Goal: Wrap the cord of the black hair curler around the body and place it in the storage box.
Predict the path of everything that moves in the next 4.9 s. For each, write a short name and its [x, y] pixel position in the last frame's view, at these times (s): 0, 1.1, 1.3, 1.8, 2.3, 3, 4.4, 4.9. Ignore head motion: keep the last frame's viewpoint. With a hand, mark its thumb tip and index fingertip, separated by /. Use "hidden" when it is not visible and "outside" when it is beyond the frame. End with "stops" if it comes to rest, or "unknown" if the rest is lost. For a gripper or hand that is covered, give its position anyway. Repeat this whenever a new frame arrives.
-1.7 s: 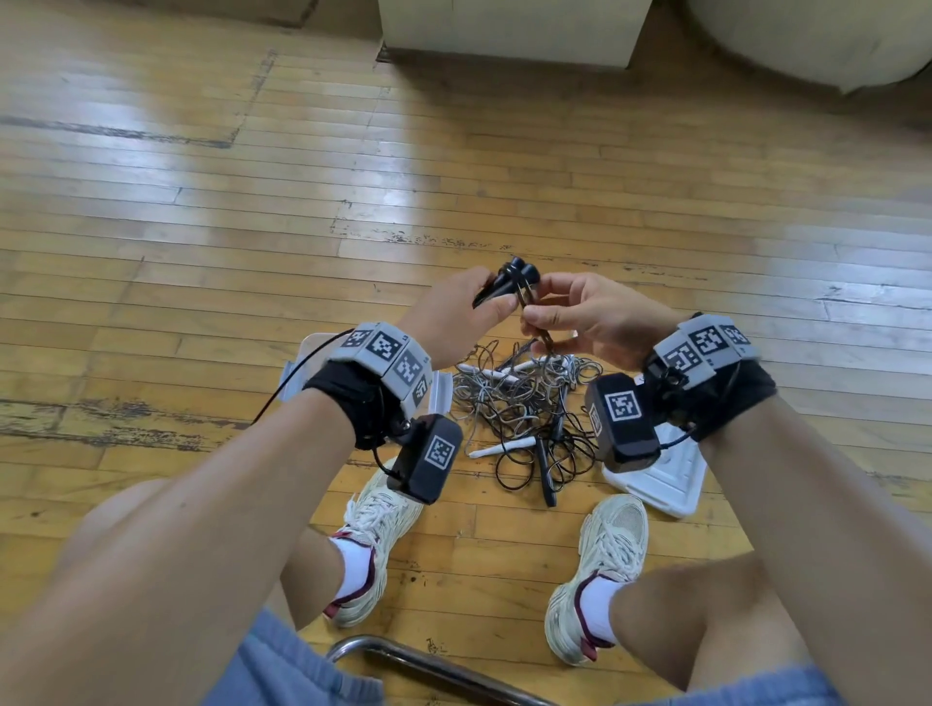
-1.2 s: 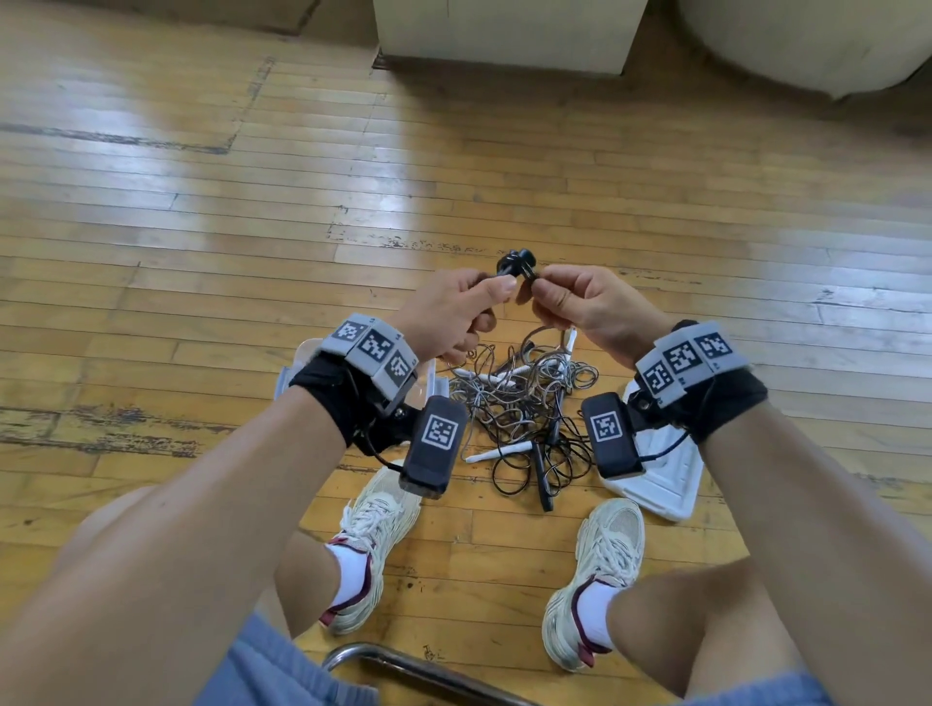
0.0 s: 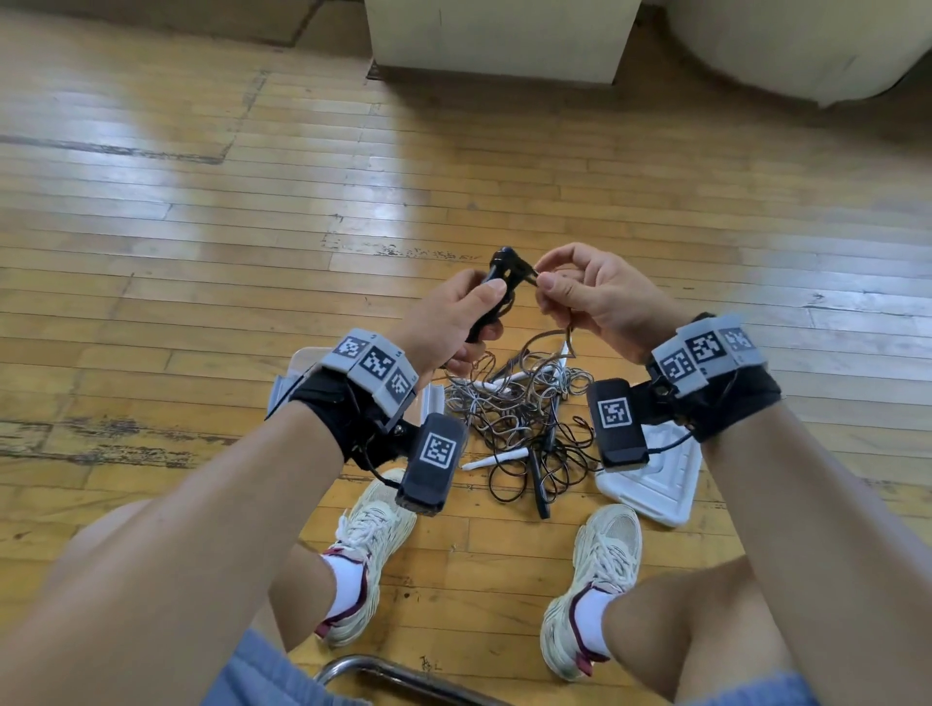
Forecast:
black curler-like twin handles with cord: [494, 294] [488, 316] [493, 303] [481, 316] [484, 326] [484, 298] [491, 312] [475, 289]
left hand: [499, 285]/[503, 301] [506, 286]/[506, 311] [531, 328]/[506, 309] [477, 328]/[474, 311] [494, 337]/[474, 327] [498, 303]/[497, 321] [511, 333]/[506, 335] [487, 292]/[491, 309]
right hand: [541, 281]/[536, 273] [522, 287]/[514, 288] [516, 290]/[507, 295] [501, 300]/[498, 315] [513, 301]/[504, 319] [511, 283]/[497, 302] [523, 271]/[501, 300] [514, 289]/[498, 292]

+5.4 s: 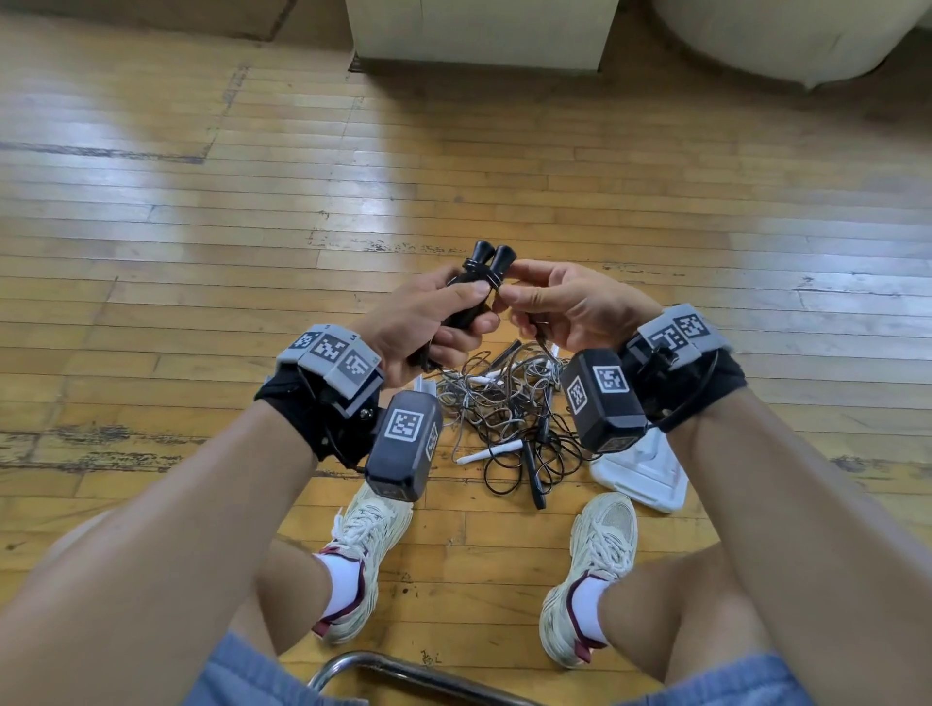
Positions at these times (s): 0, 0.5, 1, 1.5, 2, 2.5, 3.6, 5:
black curler-like twin handles with cord: [466, 300] [473, 304] [479, 292] [474, 273] [480, 290] [469, 286] [458, 273] [497, 335]
left hand: [484, 288]/[495, 286] [493, 278]/[507, 301] [486, 304]/[465, 294] [481, 288]/[482, 297] [485, 297]/[482, 314] [481, 286]/[495, 273] [466, 266]/[473, 269] [495, 346]/[503, 342]
right hand: [506, 295]/[481, 276] [504, 285]/[483, 263] [501, 276]/[502, 279] [505, 264]/[501, 255] [504, 266]/[499, 282] [494, 269]/[504, 243] [505, 252]/[491, 228] [540, 310]/[500, 305]

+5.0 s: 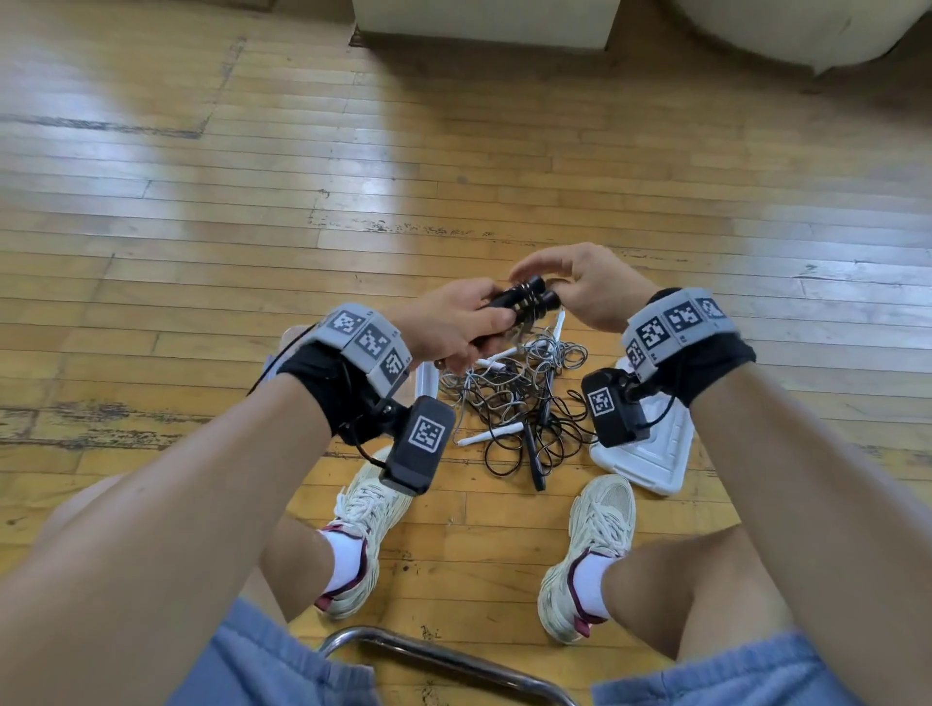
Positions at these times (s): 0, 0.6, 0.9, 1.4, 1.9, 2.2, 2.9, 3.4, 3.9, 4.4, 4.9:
black curler-like twin handles with cord: [505, 310] [479, 257] [471, 251] [472, 256] [470, 251] [476, 254] [439, 217] [484, 231] [476, 237] [472, 252] [468, 251]
left hand: [504, 321]/[511, 318] [483, 262]/[485, 263] [477, 255]/[474, 260] [475, 264]/[472, 260] [471, 260]/[474, 228] [477, 264]/[482, 232] [443, 216]/[444, 199] [488, 237]/[491, 214] [477, 244]/[474, 220] [477, 242]/[484, 238] [464, 233]/[477, 238]
right hand: [548, 287]/[509, 281] [512, 260]/[513, 261] [503, 266]/[501, 275] [497, 264]/[502, 264] [494, 309]/[484, 313] [492, 304]/[502, 311] [582, 268]/[593, 285] [522, 252]/[519, 222] [511, 247]/[511, 279] [514, 256]/[496, 267] [519, 242]/[495, 235]

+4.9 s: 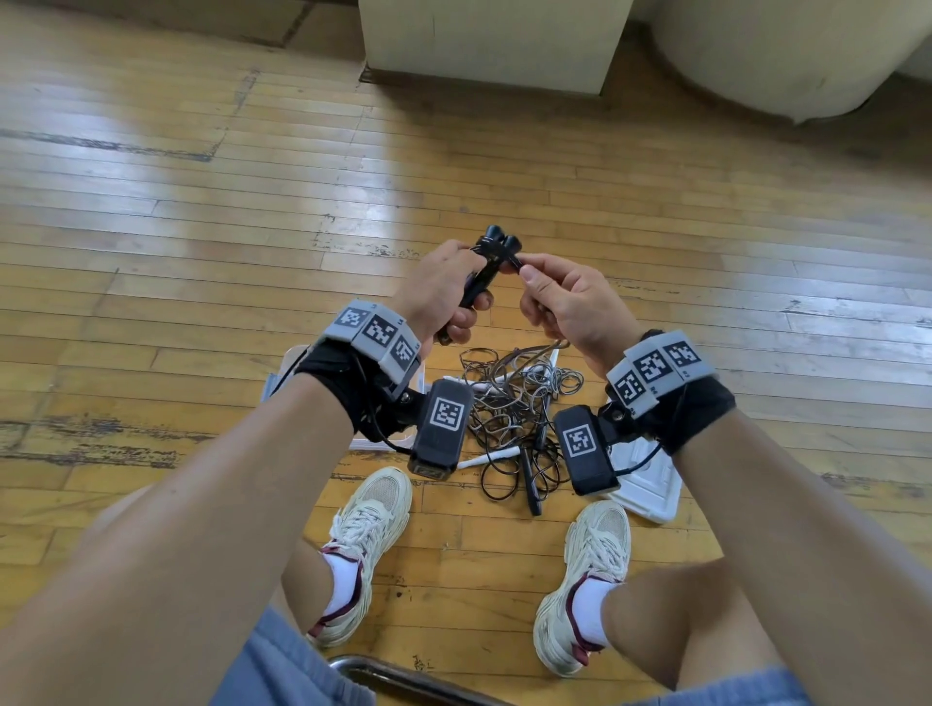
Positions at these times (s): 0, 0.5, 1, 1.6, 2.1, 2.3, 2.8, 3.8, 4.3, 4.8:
black curler-like twin handles with cord: [478, 280] [488, 277] [501, 278] [492, 261] [500, 268] [504, 279] [518, 268] [518, 272] [513, 268] [511, 259]
left hand: [474, 263]/[486, 267] [493, 255]/[504, 263] [516, 260]/[532, 290] [495, 264]/[504, 286] [498, 258]/[527, 286] [512, 264]/[534, 293] [525, 258]/[546, 286] [517, 297]/[502, 280] [528, 277]/[518, 309] [519, 238]/[540, 288]
right hand: [527, 272]/[504, 265] [535, 270]/[521, 248] [538, 257]/[526, 236] [525, 255]/[527, 260] [525, 260]/[518, 214] [531, 264]/[529, 223] [548, 259]/[541, 230] [535, 259]/[537, 232] [529, 252]/[540, 223] [542, 252]/[535, 214]

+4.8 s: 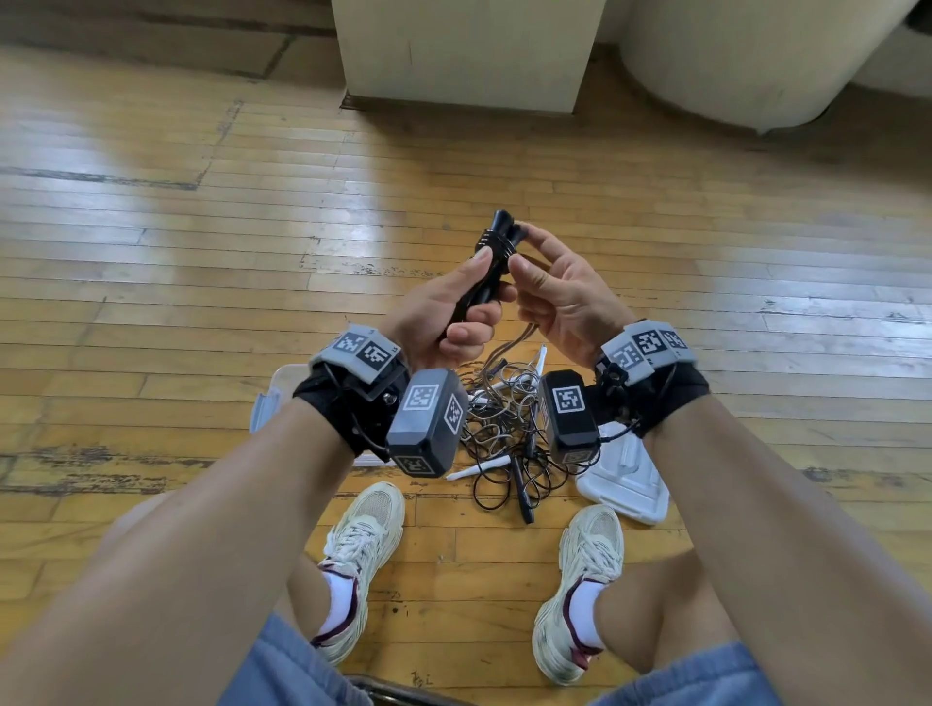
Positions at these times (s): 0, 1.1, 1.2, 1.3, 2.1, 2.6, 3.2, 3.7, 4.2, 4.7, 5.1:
black curler-like twin handles with cord: [482, 272] [494, 289] [492, 288] [492, 285] [485, 264] [499, 280] [477, 281] [473, 263] [479, 269] [478, 277] [477, 284]
left hand: [488, 253]/[510, 299] [491, 321]/[478, 281] [490, 305]/[475, 279] [493, 295]/[473, 282] [476, 256]/[503, 281] [498, 286]/[499, 311] [480, 286]/[460, 311] [473, 259]/[477, 278] [470, 255]/[500, 281] [482, 292]/[460, 273] [474, 298]/[455, 297]
right hand: [511, 265]/[504, 229] [511, 272]/[523, 259] [508, 271]/[521, 263] [507, 269]/[518, 265] [508, 266]/[509, 259] [514, 281]/[511, 266] [491, 273]/[490, 295] [485, 276]/[489, 283] [498, 266]/[489, 246] [496, 266]/[497, 273] [484, 279]/[488, 286]

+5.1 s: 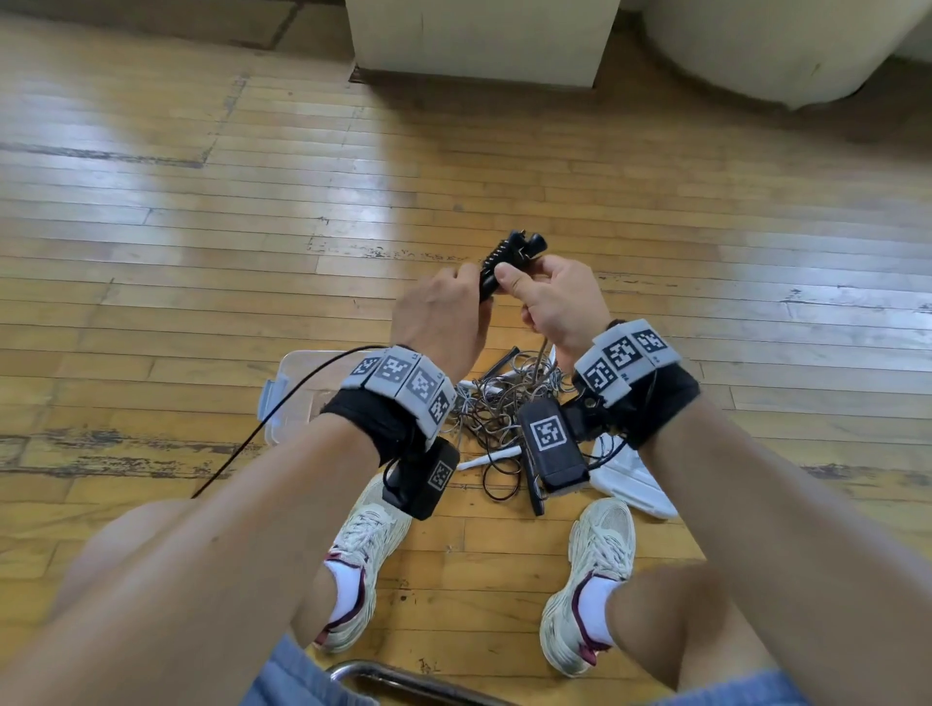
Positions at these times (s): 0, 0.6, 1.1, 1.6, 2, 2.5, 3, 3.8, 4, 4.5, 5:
black curler-like twin handles with cord: [494, 272] [483, 251] [482, 252] [485, 255] [498, 259] [502, 265] [485, 246] [506, 252] [517, 256] [490, 309] [498, 275]
left hand: [490, 288]/[470, 286] [477, 259]/[489, 279] [473, 254]/[482, 282] [471, 243]/[494, 262] [490, 247]/[515, 280] [513, 280]/[483, 267] [492, 245]/[470, 282] [497, 235]/[516, 282] [509, 242]/[531, 308] [493, 258]/[476, 293] [465, 263]/[475, 269]
right hand: [501, 267]/[505, 274] [505, 277]/[499, 287] [499, 264]/[493, 274] [507, 259]/[496, 278] [521, 260]/[508, 243] [521, 256]/[522, 269] [515, 260]/[519, 260] [518, 244]/[512, 264] [527, 251]/[519, 257] [478, 329]/[490, 320] [513, 268]/[503, 259]

